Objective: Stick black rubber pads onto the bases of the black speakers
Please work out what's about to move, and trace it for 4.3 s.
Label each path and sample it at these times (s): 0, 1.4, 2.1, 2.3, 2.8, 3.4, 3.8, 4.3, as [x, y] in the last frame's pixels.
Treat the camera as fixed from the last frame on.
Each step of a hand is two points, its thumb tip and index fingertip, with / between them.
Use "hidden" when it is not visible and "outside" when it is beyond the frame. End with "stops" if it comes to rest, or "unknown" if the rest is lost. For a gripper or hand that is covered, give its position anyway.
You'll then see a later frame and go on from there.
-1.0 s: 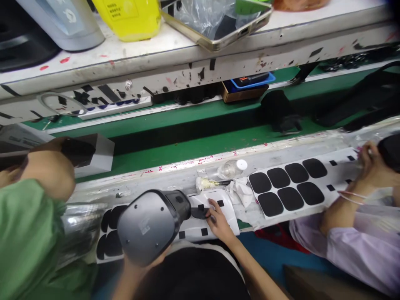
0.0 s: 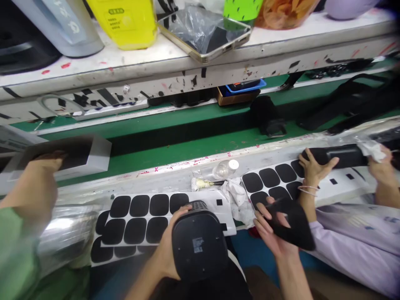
black rubber pad: [289, 223] [209, 249] [205, 246] [204, 247] [203, 244] [202, 245] [200, 244] [200, 241]
right hand: [274, 208]/[267, 203] [212, 229]/[216, 223] [207, 227]/[213, 221] [207, 229]/[213, 221] [205, 225]/[211, 219] [205, 227]/[210, 220] [204, 228]/[211, 221] [209, 245]/[210, 219]

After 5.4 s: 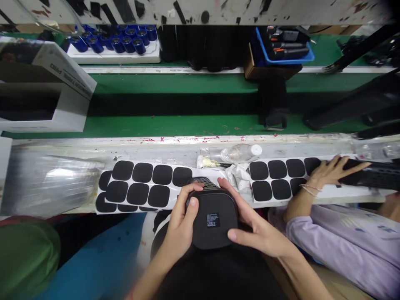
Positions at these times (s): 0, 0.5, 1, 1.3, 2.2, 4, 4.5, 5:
black speaker with handle: [211, 212] [210, 213] [210, 211] [210, 213] [210, 212] [240, 192] [228, 178] [199, 170]
left hand: [195, 195]/[203, 190] [208, 238]/[200, 189] [193, 200]/[199, 184] [184, 198]/[203, 187] [209, 220]/[201, 182] unknown
right hand: [228, 229]/[224, 181] [223, 230]/[218, 183] [232, 196]/[216, 182] [232, 195]/[218, 180] [242, 196]/[220, 178] [316, 167]/[346, 153] [349, 151]/[326, 160] [326, 164]/[323, 181]

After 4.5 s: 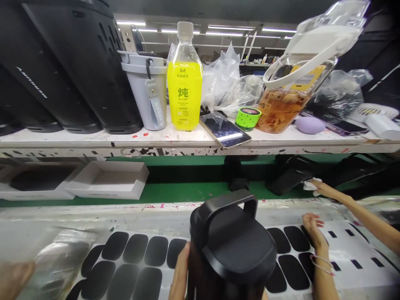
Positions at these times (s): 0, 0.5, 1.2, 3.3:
black speaker with handle: [230, 254] [196, 240] [176, 183] [174, 174]
white backing sheet of black pads: [159, 268] [159, 268] [159, 268] [177, 278]
right hand: [320, 220]/[310, 230] [308, 233]/[319, 256] [329, 220]/[341, 204] [233, 281]/[239, 274]

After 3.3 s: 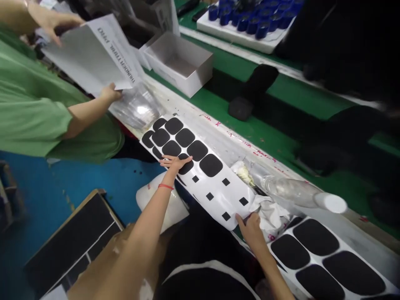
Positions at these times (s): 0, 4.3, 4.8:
white backing sheet of black pads: [201, 173] [203, 176] [196, 160]
left hand: [188, 156]/[167, 154] [182, 154]/[153, 150] unknown
right hand: [239, 213]/[246, 215] outside unknown

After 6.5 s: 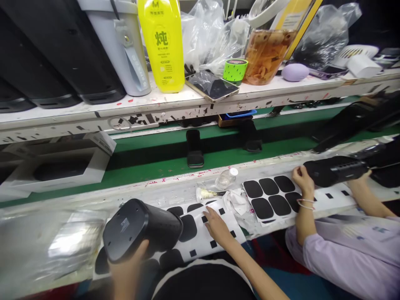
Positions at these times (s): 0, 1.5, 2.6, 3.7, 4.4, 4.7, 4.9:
black speaker with handle: [141, 231] [148, 228] [174, 228] [162, 234] [162, 233] [214, 236] [218, 236]
black rubber pad: [187, 227] [187, 227] [196, 208] [206, 222] [230, 225] [244, 224] [220, 230]
white backing sheet of black pads: [184, 238] [191, 224] [190, 218] stops
left hand: [144, 236]/[127, 231] [152, 236]/[133, 233] [185, 241]/[159, 225] [171, 246]/[157, 248] [173, 243]/[148, 240] [227, 265]/[193, 215] [232, 265]/[202, 215]
right hand: [208, 223]/[204, 212] [213, 205]/[211, 196] [204, 208]/[206, 205] [217, 207]/[215, 208] [235, 205]/[232, 208] [237, 201]/[243, 204] [219, 214]/[229, 213]

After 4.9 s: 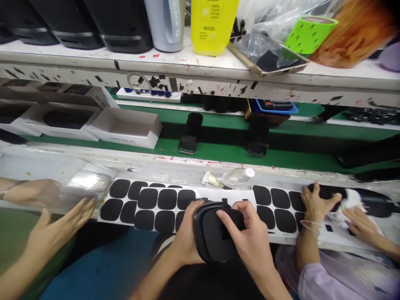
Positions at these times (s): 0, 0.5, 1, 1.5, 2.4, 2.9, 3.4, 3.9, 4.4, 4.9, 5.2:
black rubber pad: [223, 235] [218, 228] [213, 224] stops
left hand: [219, 261]/[201, 204] [219, 256]/[203, 200] [216, 248]/[202, 199] [216, 247]/[203, 198] [219, 254]/[203, 199] [220, 254]/[203, 199] [220, 255]/[203, 199] [219, 253]/[203, 198] [220, 254]/[204, 198] [206, 238]/[204, 197] [205, 234]/[204, 199]
right hand: [221, 211]/[232, 213] [218, 208]/[230, 211] [214, 206]/[227, 208] [213, 205]/[227, 208] [215, 206]/[229, 209] [216, 205]/[230, 209] [216, 205]/[228, 208] [216, 206]/[229, 209] [215, 205]/[228, 208] [214, 204]/[227, 207] [218, 212]/[227, 209]

